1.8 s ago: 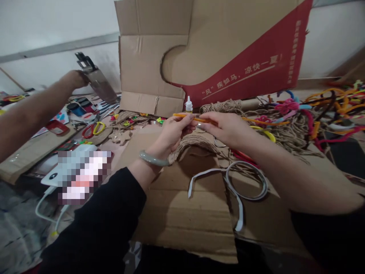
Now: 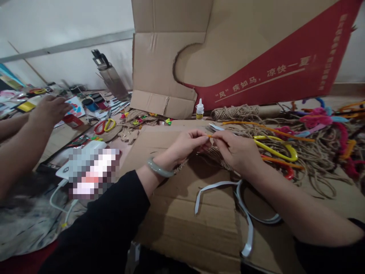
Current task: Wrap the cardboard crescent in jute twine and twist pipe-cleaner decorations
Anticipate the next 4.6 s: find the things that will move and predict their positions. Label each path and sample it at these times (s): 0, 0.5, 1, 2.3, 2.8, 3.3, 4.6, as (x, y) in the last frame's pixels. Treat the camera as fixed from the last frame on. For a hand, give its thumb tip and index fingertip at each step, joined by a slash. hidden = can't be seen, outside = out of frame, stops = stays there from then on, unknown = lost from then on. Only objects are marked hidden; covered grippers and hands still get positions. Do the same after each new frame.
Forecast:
orange pipe cleaner: (212, 140) (210, 140) (212, 140) (212, 143) (223, 153) (222, 153) (214, 142)
right hand: (217, 140)/(211, 138) (214, 141)/(208, 141) (217, 138)/(211, 139) (214, 142)/(214, 148) (211, 138)/(216, 145) (210, 137)/(214, 145) (210, 141)/(212, 141)

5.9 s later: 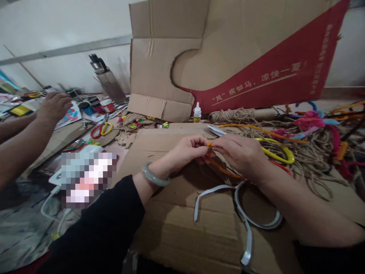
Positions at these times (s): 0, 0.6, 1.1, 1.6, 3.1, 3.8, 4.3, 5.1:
orange pipe cleaner: (216, 163) (214, 160) (213, 163) (216, 162) (209, 153) (207, 166) (204, 170) (207, 165)
left hand: (214, 149)/(210, 149) (206, 150)/(210, 149) (210, 145)/(208, 146) (209, 141)/(206, 141) (214, 143)/(210, 142) (213, 146)/(207, 149) (214, 148)/(209, 152) (205, 149)/(209, 150)

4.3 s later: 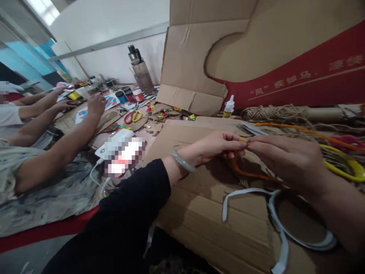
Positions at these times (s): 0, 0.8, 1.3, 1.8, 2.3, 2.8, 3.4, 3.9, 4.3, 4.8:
orange pipe cleaner: (237, 167) (239, 164) (239, 162) (239, 163) (242, 150) (242, 140) (247, 145) (243, 160) (243, 165) (242, 167)
left hand: (255, 145)/(245, 150) (239, 146)/(244, 147) (243, 141)/(243, 141) (240, 146)/(245, 146) (247, 137)/(243, 135) (247, 142)/(244, 139) (253, 142)/(248, 142) (249, 143)/(243, 144) (252, 149)/(243, 150) (241, 148)/(245, 147)
right hand: (255, 151)/(249, 148) (246, 145)/(248, 151) (250, 142)/(245, 141) (248, 143)/(247, 148) (241, 147)/(237, 151) (255, 142)/(250, 142) (252, 142)/(247, 144) (254, 146)/(242, 144) unknown

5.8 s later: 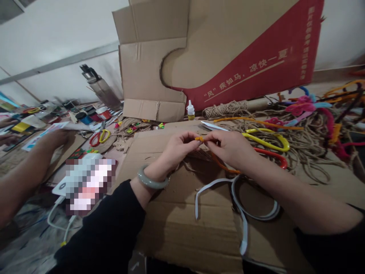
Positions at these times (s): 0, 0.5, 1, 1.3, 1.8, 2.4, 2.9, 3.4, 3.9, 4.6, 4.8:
orange pipe cleaner: (213, 156) (206, 149) (204, 156) (203, 159) (203, 162) (203, 161) (202, 158) (201, 163) (214, 164) (213, 161) (216, 161)
left hand: (203, 142)/(201, 141) (202, 138)/(200, 140) (203, 139)/(199, 144) (204, 141)/(200, 146) (203, 145)/(201, 149) (199, 146)/(202, 145) (195, 135)/(193, 136) (200, 141)/(199, 139) (204, 146)/(202, 135) (201, 142)/(200, 137) (203, 143)/(200, 141)
right hand: (208, 142)/(202, 142) (207, 141)/(202, 143) (207, 141)/(200, 142) (211, 146)/(202, 146) (211, 146)/(201, 148) (204, 144)/(205, 150) (205, 135)/(205, 136) (203, 142)/(199, 133) (200, 137)/(204, 140) (202, 145)/(195, 144) (203, 144)/(197, 145)

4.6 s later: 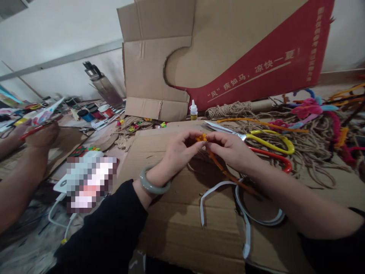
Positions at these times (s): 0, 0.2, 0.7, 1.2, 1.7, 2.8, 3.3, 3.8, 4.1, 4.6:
orange pipe cleaner: (217, 162) (220, 162) (228, 161) (228, 164) (227, 161) (225, 159) (217, 165) (211, 168) stops
left hand: (205, 143)/(203, 137) (207, 143)/(203, 141) (209, 148)/(212, 138) (209, 149)/(206, 147) (210, 148)/(207, 146) (208, 146)/(204, 134) (205, 142)/(206, 136) (205, 143)/(206, 143) (204, 145)/(206, 145) (206, 144)/(204, 145)
right hand: (205, 145)/(199, 145) (207, 145)/(200, 146) (208, 147)/(212, 152) (208, 150)/(211, 155) (205, 147)/(206, 149) (205, 140)/(211, 146) (205, 145)/(207, 149) (206, 146)/(206, 154) (204, 145)/(203, 142) (210, 146)/(205, 148)

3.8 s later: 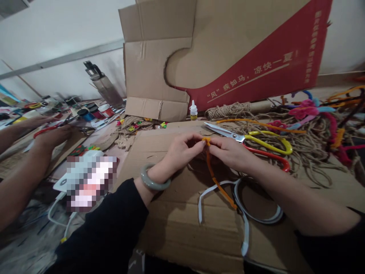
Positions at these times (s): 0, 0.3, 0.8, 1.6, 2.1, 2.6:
orange pipe cleaner: (210, 167) (209, 169) (208, 168) (205, 167) (198, 166) (197, 167)
right hand: (206, 146)/(206, 154) (204, 145)/(203, 142) (210, 145)/(205, 147) (205, 142)/(206, 141) (209, 136)/(209, 144) (208, 142)/(205, 145)

